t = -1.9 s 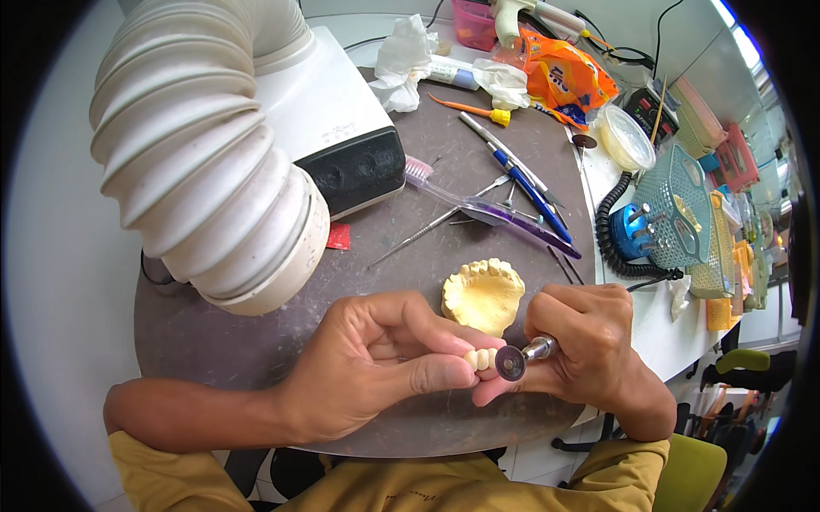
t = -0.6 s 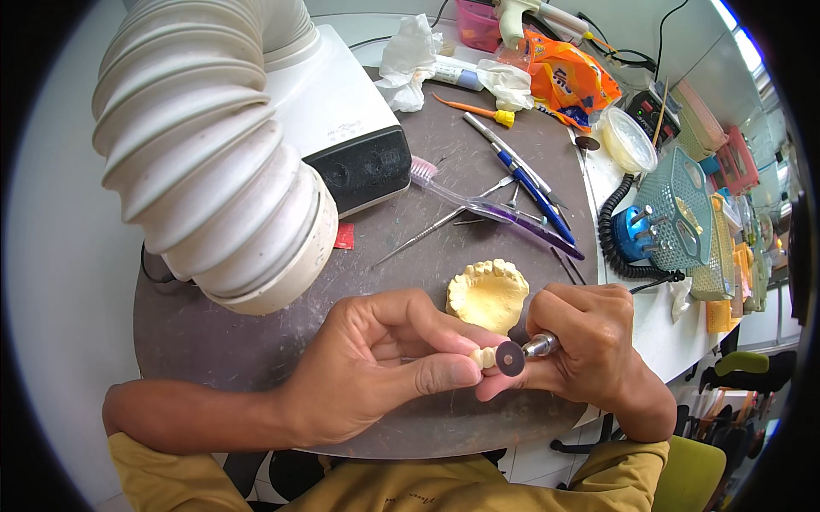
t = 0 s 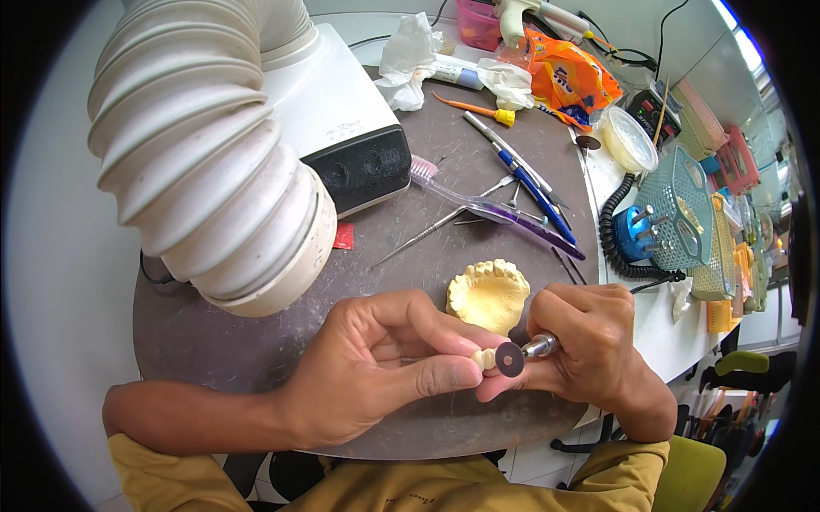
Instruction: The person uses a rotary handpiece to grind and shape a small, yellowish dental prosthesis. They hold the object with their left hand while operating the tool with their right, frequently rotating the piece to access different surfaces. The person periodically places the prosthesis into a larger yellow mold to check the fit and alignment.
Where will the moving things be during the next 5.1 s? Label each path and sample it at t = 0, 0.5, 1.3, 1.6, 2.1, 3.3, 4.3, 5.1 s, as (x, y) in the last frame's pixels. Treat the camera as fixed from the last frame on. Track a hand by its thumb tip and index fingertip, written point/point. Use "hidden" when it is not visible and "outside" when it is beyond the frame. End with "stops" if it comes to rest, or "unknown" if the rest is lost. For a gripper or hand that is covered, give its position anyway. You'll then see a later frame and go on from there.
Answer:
left hand: (472, 378)/(461, 353) (468, 373)/(478, 338) (469, 376)/(481, 346) (468, 377)/(480, 348) (469, 381)/(473, 341) stops

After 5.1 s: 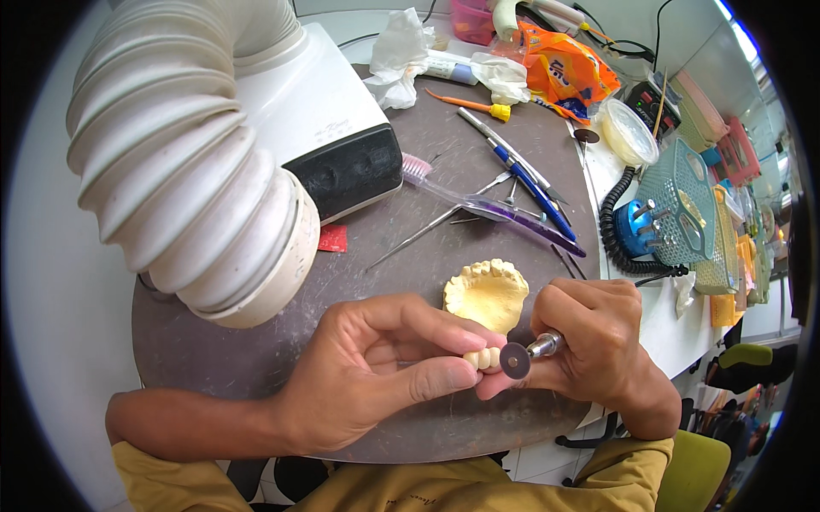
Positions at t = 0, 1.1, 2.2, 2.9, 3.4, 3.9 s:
left hand: (466, 383)/(471, 345) (466, 393)/(473, 351) (461, 367)/(471, 340) (462, 374)/(471, 350) stops

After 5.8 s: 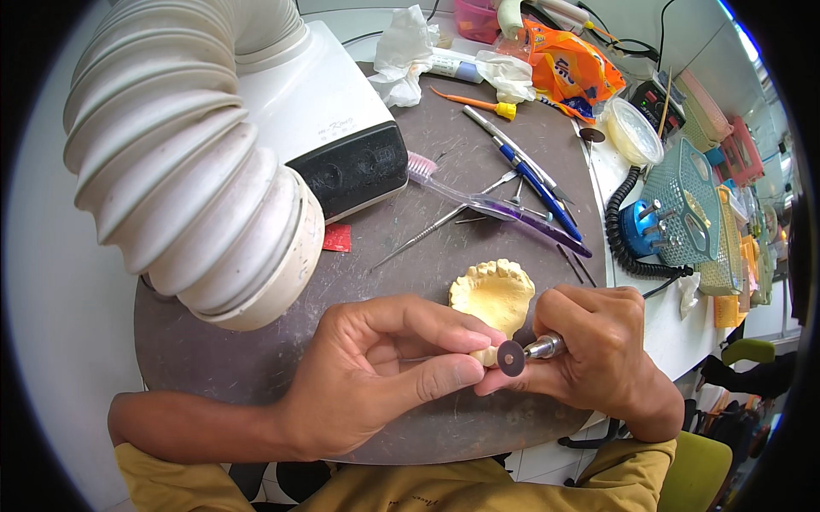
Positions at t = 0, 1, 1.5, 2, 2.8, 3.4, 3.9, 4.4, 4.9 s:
left hand: (471, 374)/(479, 349) (466, 368)/(474, 344) (469, 370)/(477, 345) (470, 378)/(477, 352) (471, 379)/(480, 351) (463, 363)/(472, 336) (464, 353)/(468, 329) (464, 356)/(464, 330) (467, 363)/(464, 334)

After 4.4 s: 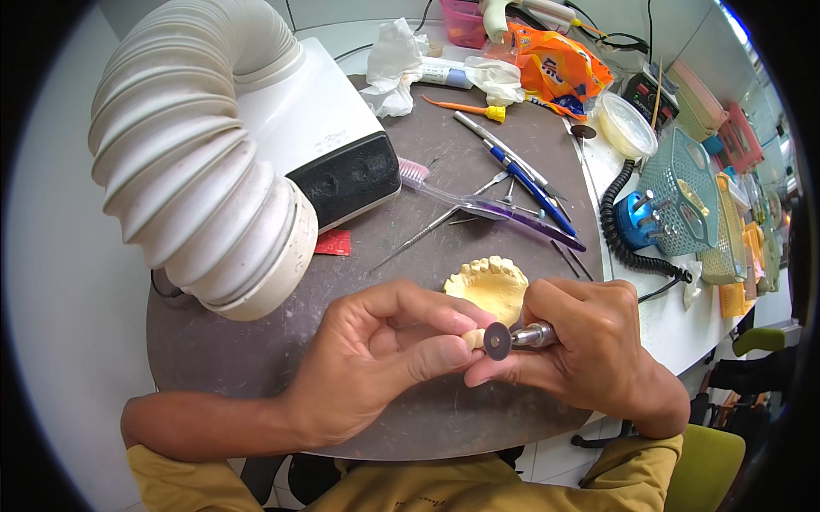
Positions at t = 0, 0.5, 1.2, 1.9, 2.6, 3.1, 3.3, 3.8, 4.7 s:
metal rotary handpiece with grinding disc: (534, 335) (532, 335) (534, 341) (535, 340) (535, 340) (555, 332) (561, 330) (556, 328) (549, 332)
left hand: (459, 350)/(457, 324) (461, 356)/(457, 329) (462, 358)/(457, 335) (463, 365)/(461, 339) (462, 364)/(460, 339) (458, 344)/(468, 321) (462, 350)/(477, 321) (467, 350)/(489, 320) (458, 332)/(471, 327)
right hand: (470, 381)/(541, 331) (471, 385)/(542, 333) (471, 385)/(548, 340) (472, 384)/(547, 337) (471, 383)/(547, 337) (489, 381)/(559, 336) (499, 360)/(556, 330) (500, 354)/(551, 328) (490, 363)/(552, 332)

